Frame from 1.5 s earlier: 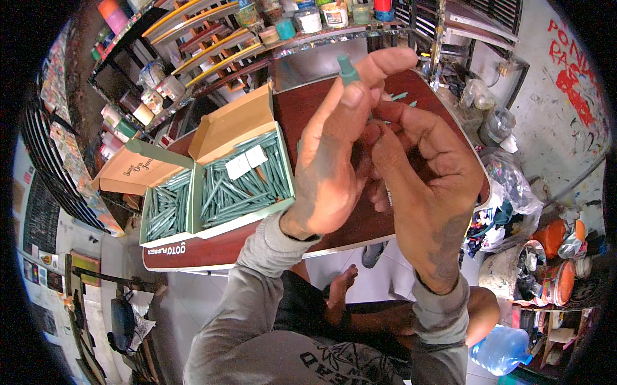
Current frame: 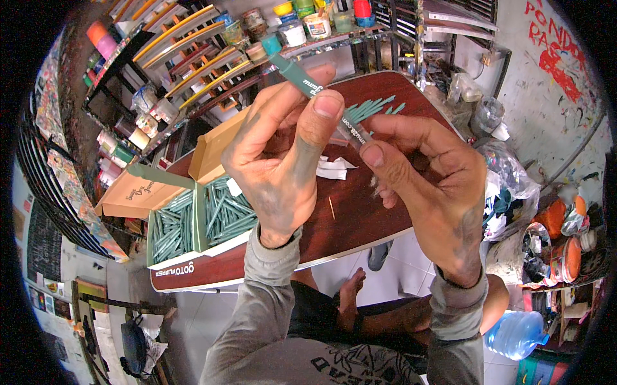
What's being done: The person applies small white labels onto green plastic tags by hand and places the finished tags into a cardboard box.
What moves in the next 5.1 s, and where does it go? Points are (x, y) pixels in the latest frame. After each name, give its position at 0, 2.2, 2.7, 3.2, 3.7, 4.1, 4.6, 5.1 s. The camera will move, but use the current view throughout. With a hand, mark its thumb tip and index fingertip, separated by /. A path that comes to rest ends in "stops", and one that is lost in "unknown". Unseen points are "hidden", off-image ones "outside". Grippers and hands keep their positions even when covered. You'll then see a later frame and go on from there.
green pen with white lettering: (326, 104) (324, 90) (322, 89) (309, 86) (302, 89) (305, 86) (302, 85) (293, 84)
left hand: (329, 103)/(315, 73) (350, 108)/(342, 94) (356, 112)/(347, 97) (368, 119)/(365, 105) (364, 111)/(357, 98) (363, 111)/(354, 99) (362, 108)/(353, 100) (356, 107)/(343, 98)
right hand: (372, 153)/(375, 131) (367, 153)/(369, 155) (375, 150)/(376, 152) (375, 148)/(377, 140) (378, 136)/(393, 133) (380, 135)/(392, 139) (384, 135)/(398, 136) (380, 137)/(387, 110)

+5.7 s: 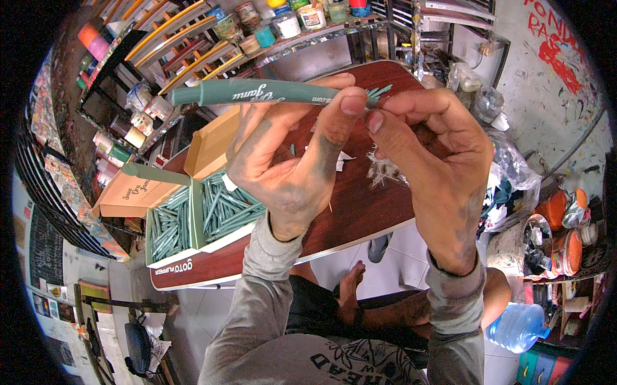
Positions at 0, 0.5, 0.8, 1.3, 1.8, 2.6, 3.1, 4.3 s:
green pen with white lettering: (275, 92) (274, 97) (278, 102) (278, 88) (315, 41) (289, 48) (251, 49) (240, 42)
left hand: (354, 105)/(338, 86) (352, 109)/(338, 91) (356, 110)/(342, 92) (351, 102)/(343, 93) (368, 122)/(350, 98) (308, 83)/(320, 87) (283, 80)/(304, 87) (272, 97)/(294, 92)
right hand: (380, 119)/(383, 113) (376, 122)/(381, 118) (378, 120)/(385, 118) (376, 122)/(385, 119) (374, 135)/(372, 120) (376, 130)/(372, 124) (303, 119)/(323, 82) (286, 126)/(306, 98)

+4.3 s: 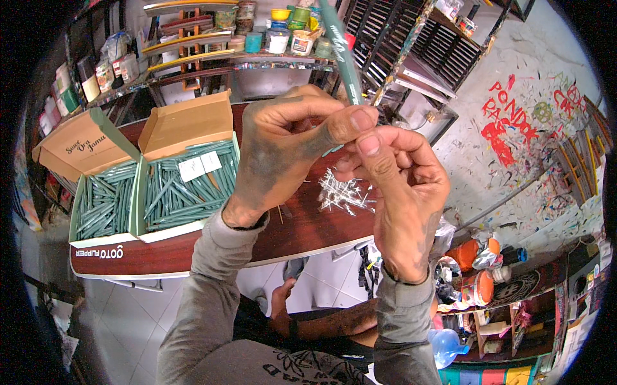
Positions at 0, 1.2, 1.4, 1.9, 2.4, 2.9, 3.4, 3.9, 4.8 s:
green pen with white lettering: (347, 67) (358, 187) (346, 205) (307, 223) (321, 214) (328, 239) (341, 237) (322, 252) (310, 260)
left hand: (355, 119)/(349, 119) (340, 214)/(361, 217) (345, 237)/(349, 226) (322, 248)/(326, 248) (328, 244)/(331, 239) (321, 221)/(331, 222) (344, 215)/(350, 217) (319, 230)/(333, 234) (310, 267)/(324, 255)
right hand: (366, 144)/(370, 130) (382, 240)/(383, 224) (370, 256)/(375, 240) (333, 264)/(327, 262) (329, 260)/(321, 262) (342, 263)/(331, 287) (350, 262)/(338, 281) (332, 283)/(325, 297) (317, 245)/(318, 234)

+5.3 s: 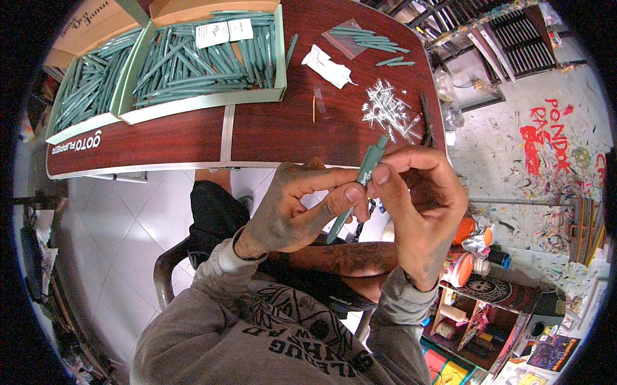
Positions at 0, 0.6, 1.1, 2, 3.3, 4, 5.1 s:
green pen with white lettering: (359, 188) (353, 192) (349, 191) (310, 170) (279, 143) (276, 119) (238, 144)
clear plastic film strip: hidden hidden (357, 179) (308, 183) (269, 220) (271, 246) hidden
left hand: (359, 194)/(373, 190) (353, 193)/(370, 182) (347, 180)/(365, 182) (308, 125)/(334, 143) (272, 91)/(305, 103) (254, 76)/(292, 79) (219, 119)/(244, 117)
right hand: (382, 170)/(386, 164) (379, 179)/(388, 165) (374, 181)/(379, 172) (320, 201)/(316, 187) (279, 254)/(272, 245) (304, 278)/(298, 267) (493, 232)/(497, 233)

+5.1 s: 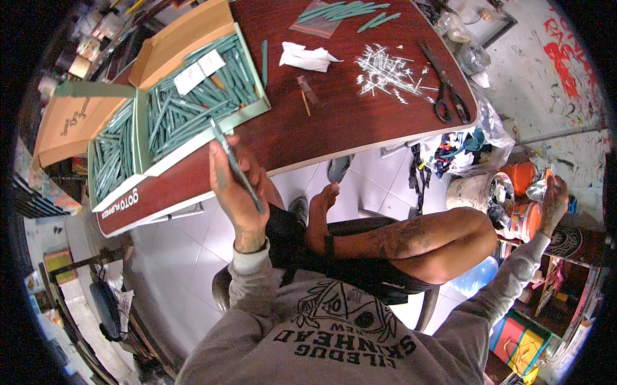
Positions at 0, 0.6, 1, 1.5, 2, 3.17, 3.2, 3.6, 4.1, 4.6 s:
green pen with white lettering: (236, 166) (300, 173) (237, 143) (169, 104) (202, 105) hidden hidden hidden hidden hidden
green pen with white lettering: hidden hidden hidden hidden hidden hidden hidden hidden (209, 153) (340, 134)
left hand: (210, 152)/(234, 141) (285, 175)/(307, 170) (216, 125)/(242, 122) (144, 86)/(171, 77) (179, 82)/(206, 78) (127, 140)/(127, 134) (129, 140)/(128, 134) (161, 152)/(156, 148) (197, 170)/(191, 157) (314, 138)/(315, 121)
right hand: (551, 177)/(555, 177) (318, 205)/(319, 183) (302, 201)/(287, 171) (284, 167)/(275, 154) (269, 180)/(265, 163) (382, 141)/(378, 130) (383, 142)/(379, 131) (374, 147)/(369, 136) (349, 163)/(343, 130) (420, 125)/(394, 120)

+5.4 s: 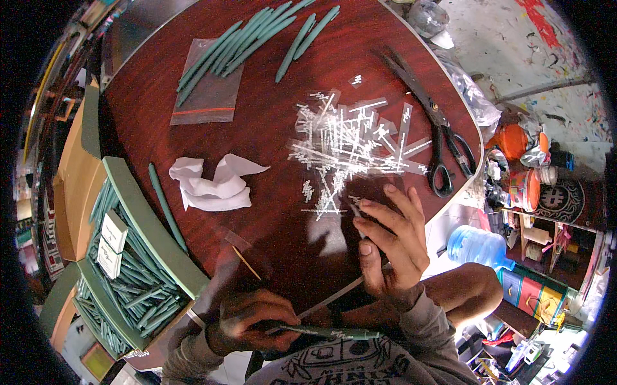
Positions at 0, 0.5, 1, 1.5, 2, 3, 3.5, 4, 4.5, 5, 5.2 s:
green pen with white lettering: (328, 333) (210, 382) (130, 306) (97, 320) hidden hidden hidden hidden hidden hidden hidden
left hand: (299, 336)/(296, 318) (193, 357)/(180, 344) (132, 331)/(126, 327) (97, 334)/(96, 331) (114, 316)/(109, 310) (106, 300)/(113, 300) (100, 300)/(88, 295) (98, 322)/(83, 311) (114, 319)/(105, 309) (110, 331)/(95, 319) (156, 316)/(145, 305)
right hand: (365, 240)/(363, 220) (374, 239)/(370, 227) (383, 243)/(377, 224) (366, 229)/(365, 207) (338, 267)/(327, 250) (373, 257)/(371, 245) (390, 251)/(389, 241) (405, 240)/(402, 232) (414, 250)/(410, 239) (439, 249)/(437, 234) (334, 209)/(315, 179)

